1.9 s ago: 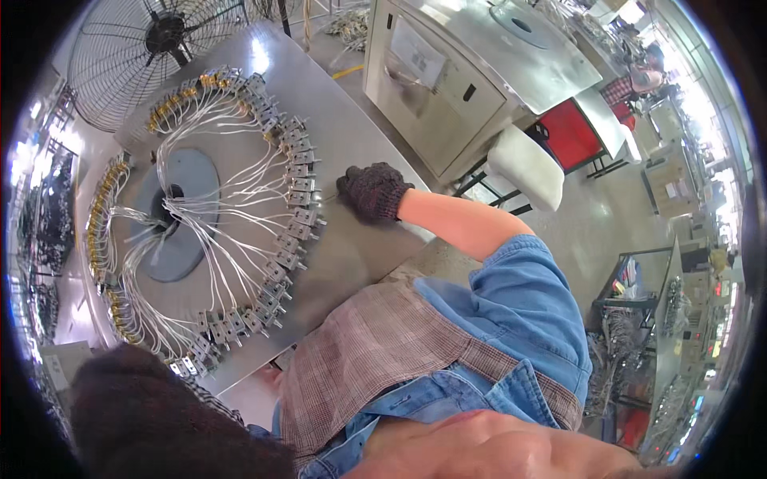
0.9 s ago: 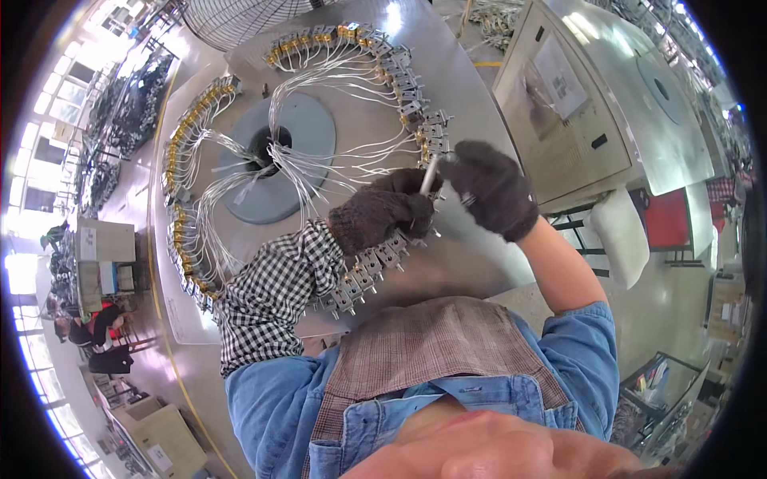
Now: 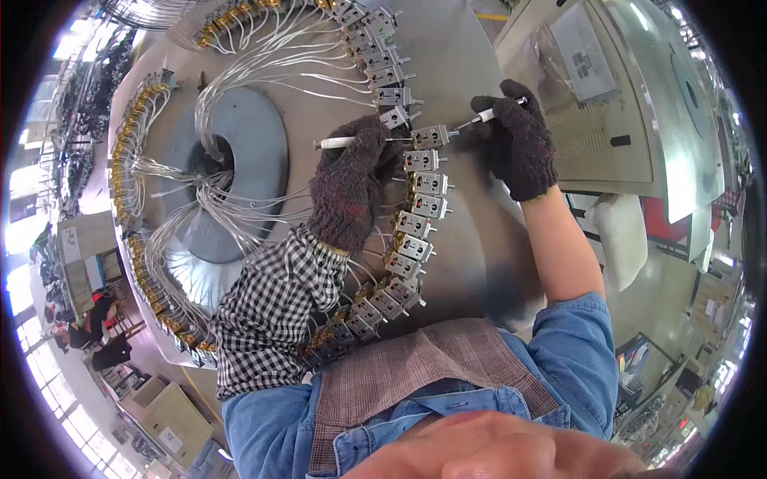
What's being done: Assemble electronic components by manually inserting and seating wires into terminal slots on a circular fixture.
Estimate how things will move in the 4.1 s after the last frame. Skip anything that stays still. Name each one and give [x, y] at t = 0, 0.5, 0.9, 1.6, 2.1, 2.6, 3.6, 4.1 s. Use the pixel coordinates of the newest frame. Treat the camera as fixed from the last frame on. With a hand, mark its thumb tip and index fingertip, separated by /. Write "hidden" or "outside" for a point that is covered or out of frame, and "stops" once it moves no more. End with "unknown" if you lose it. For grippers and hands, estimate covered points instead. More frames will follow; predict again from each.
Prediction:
white-handled screwdriver: [348, 141] [351, 149] [350, 154] [352, 152] [350, 150] [351, 152] [338, 156] [344, 154]
white-handled screwdriver: [487, 115] [480, 129] [483, 128] [480, 128] stops
left hand: [369, 129]/[374, 120] [376, 138]/[382, 127] [371, 138]/[381, 130] [380, 142]/[386, 131] [380, 137]/[386, 130] [383, 142]/[390, 135] [360, 138]/[367, 128] [373, 141]/[382, 130]
right hand: [504, 106]/[504, 87] [501, 123]/[501, 104] [503, 125]/[498, 103] [505, 120]/[484, 109] [493, 111]/[481, 93] [493, 105]/[475, 99] [490, 108]/[476, 111] [492, 111]/[474, 98]

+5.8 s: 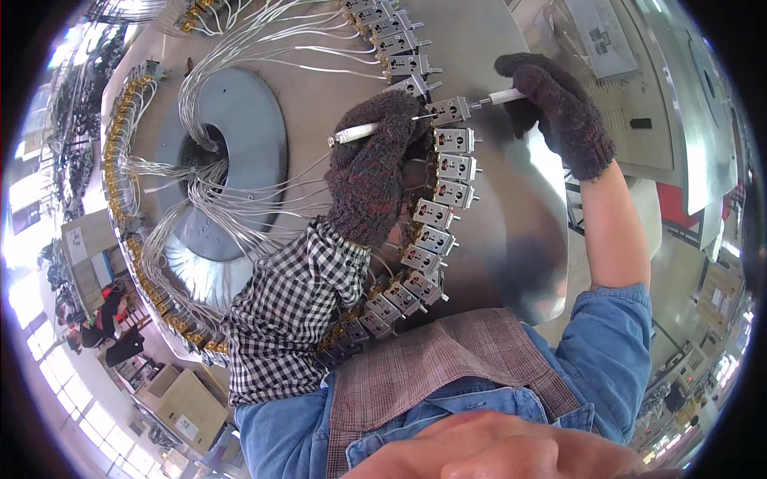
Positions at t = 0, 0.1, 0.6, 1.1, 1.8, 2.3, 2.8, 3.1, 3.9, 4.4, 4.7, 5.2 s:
white-handled screwdriver: [366, 129] [366, 130] [323, 127] [254, 104] [372, 104] [369, 115] [367, 121] [366, 123] [372, 119] [368, 117] [376, 109] [358, 115]
white-handled screwdriver: [505, 96] [506, 97] [502, 97] [533, 91] [482, 87] [467, 78] [522, 96] [511, 103] [513, 102] [507, 100] [517, 99] [489, 93]
metal thermostat with capillary wire: [448, 111] [451, 111] [447, 115] [471, 134] stops
metal thermostat with capillary wire: [410, 87] [410, 87] [410, 87] [410, 87] [451, 107] [450, 117] [449, 113] [445, 113] [453, 114] [449, 112] [453, 109] [417, 103]
left hand: [392, 112]/[400, 102] [398, 116]/[405, 106] [350, 104]/[367, 87] [268, 91]/[281, 65] [400, 93]/[411, 83] [396, 101]/[408, 90] [392, 105]/[402, 94] [390, 105]/[398, 95] [398, 103]/[401, 91] [394, 104]/[397, 87] [407, 124]/[408, 94] [381, 95]/[399, 92]
right hand: [526, 79]/[506, 71] [525, 80]/[508, 68] [527, 83]/[504, 65] [546, 78]/[525, 62] [510, 85]/[499, 66] [495, 76]/[487, 55] [548, 82]/[533, 64] [537, 90]/[521, 69] [532, 86]/[510, 76] [525, 83]/[509, 68] [529, 77]/[510, 73] [508, 82]/[494, 71]

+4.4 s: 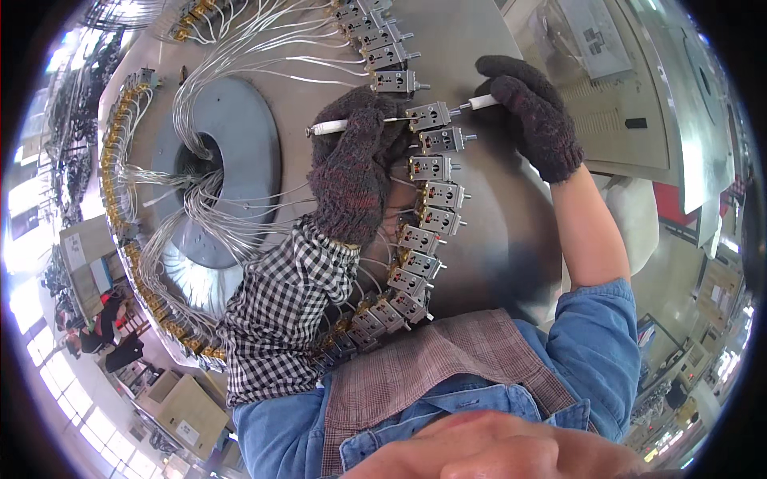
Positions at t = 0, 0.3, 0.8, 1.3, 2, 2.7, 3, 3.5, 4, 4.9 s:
white-handled screwdriver: [340, 126] [349, 117] [331, 124] [319, 121] [341, 114] [337, 122] [335, 121] [336, 123] [339, 121] [328, 127]
white-handled screwdriver: [484, 102] [493, 100] [465, 96] [464, 91] [486, 92] [480, 98] [478, 96] [480, 96] [477, 95] [505, 108]
metal thermostat with capillary wire: [428, 116] [443, 112] [426, 114] [418, 109] [434, 108] [424, 112] [425, 111] [426, 111] [425, 110] [413, 103]
left hand: [365, 112]/[369, 95] [380, 130]/[381, 100] [352, 104]/[373, 99] [344, 106]/[356, 96] [363, 100]/[371, 86] [357, 105]/[366, 92] [358, 105]/[368, 92] [360, 104]/[367, 92] [361, 107]/[367, 92] [349, 110]/[356, 96]
right hand: [501, 83]/[486, 69] [505, 77]/[487, 74] [484, 83]/[470, 73] [474, 65]/[468, 75] [499, 77]/[484, 64] [499, 80]/[480, 75] [497, 84]/[478, 66] [502, 80]/[481, 65] [488, 74]/[472, 74] [525, 95]/[508, 77]

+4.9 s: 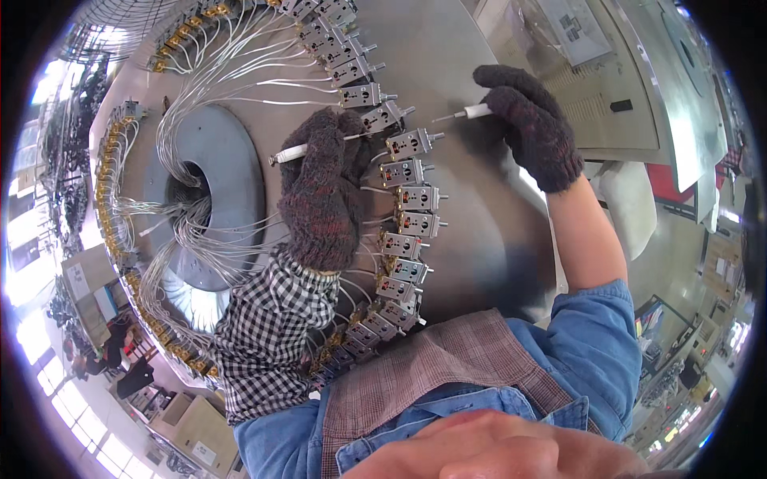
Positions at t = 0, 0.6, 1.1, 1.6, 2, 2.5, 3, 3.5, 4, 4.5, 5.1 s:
white-handled screwdriver: [303, 150] [318, 160] stops
white-handled screwdriver: [478, 110] [463, 127] [462, 121] [463, 120] stops
left hand: [322, 131]/[328, 116] [336, 141]/[347, 129] [334, 141]/[346, 128] [334, 145]/[345, 129] [336, 143]/[349, 129] [340, 141]/[350, 127] [335, 141]/[348, 128] [333, 140]/[348, 127] [336, 141]/[349, 128] [342, 144]/[349, 129] [335, 141]/[349, 128]
right hand: [497, 95]/[479, 78] [483, 115]/[468, 93] [482, 103]/[463, 93] [485, 107]/[466, 91] [483, 98]/[463, 92] [478, 91]/[460, 97] [483, 99]/[464, 88] [489, 92]/[465, 86] [487, 93]/[462, 82] [477, 89]/[461, 101] [480, 89]/[461, 73]

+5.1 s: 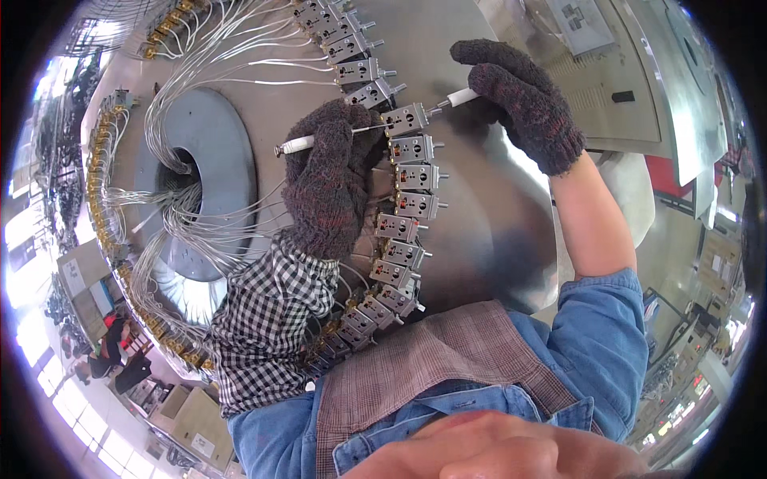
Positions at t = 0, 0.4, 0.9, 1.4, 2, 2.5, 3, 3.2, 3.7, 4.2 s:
white-handled screwdriver: [310, 141] [302, 156] [305, 159] [304, 159] [306, 155] [306, 156] [307, 154] [306, 154] stops
white-handled screwdriver: [463, 96] [482, 129] [463, 139] [461, 139] [459, 134] stops
left hand: [331, 122]/[345, 108] [323, 136]/[334, 117] [321, 143]/[334, 126] [328, 143]/[337, 125] [334, 137]/[343, 125] [328, 136]/[340, 123] [333, 138]/[340, 122] [329, 135]/[344, 122] stops
right hand: [483, 70]/[462, 53] [505, 114]/[489, 96] [490, 125]/[473, 104] [486, 127]/[469, 105] [487, 119]/[465, 105] [476, 117]/[460, 116] [477, 111]/[460, 123] [477, 110]/[459, 114] [481, 113]/[461, 103] [481, 119]/[460, 109]

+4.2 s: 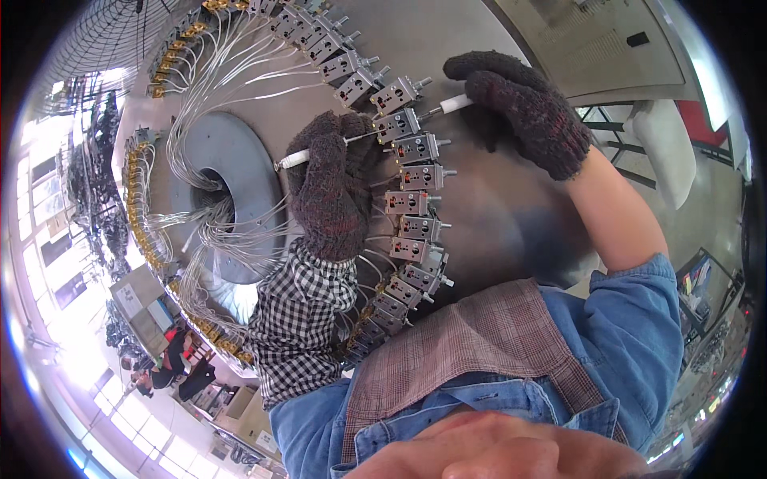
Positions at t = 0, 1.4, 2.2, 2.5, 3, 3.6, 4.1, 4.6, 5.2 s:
white-handled screwdriver: [306, 154] [307, 154] [320, 166] [326, 156] [323, 162] stops
white-handled screwdriver: [455, 103] [455, 102] [472, 135] [474, 130] [467, 132] [474, 131] stops
left hand: [325, 133]/[338, 120] [321, 133]/[343, 119] [337, 152]/[348, 133] [343, 141]/[351, 125] [346, 151]/[350, 133] [346, 145]/[353, 129] [342, 150]/[349, 131] [346, 150]/[353, 130] [350, 150]/[355, 131]
right hand: [474, 86]/[454, 80] [474, 82]/[455, 74] [493, 123]/[477, 99] [490, 112]/[475, 106] [483, 109]/[469, 113] [497, 112]/[478, 113] [500, 116]/[478, 110] [493, 110]/[478, 110] [487, 109]/[477, 126]

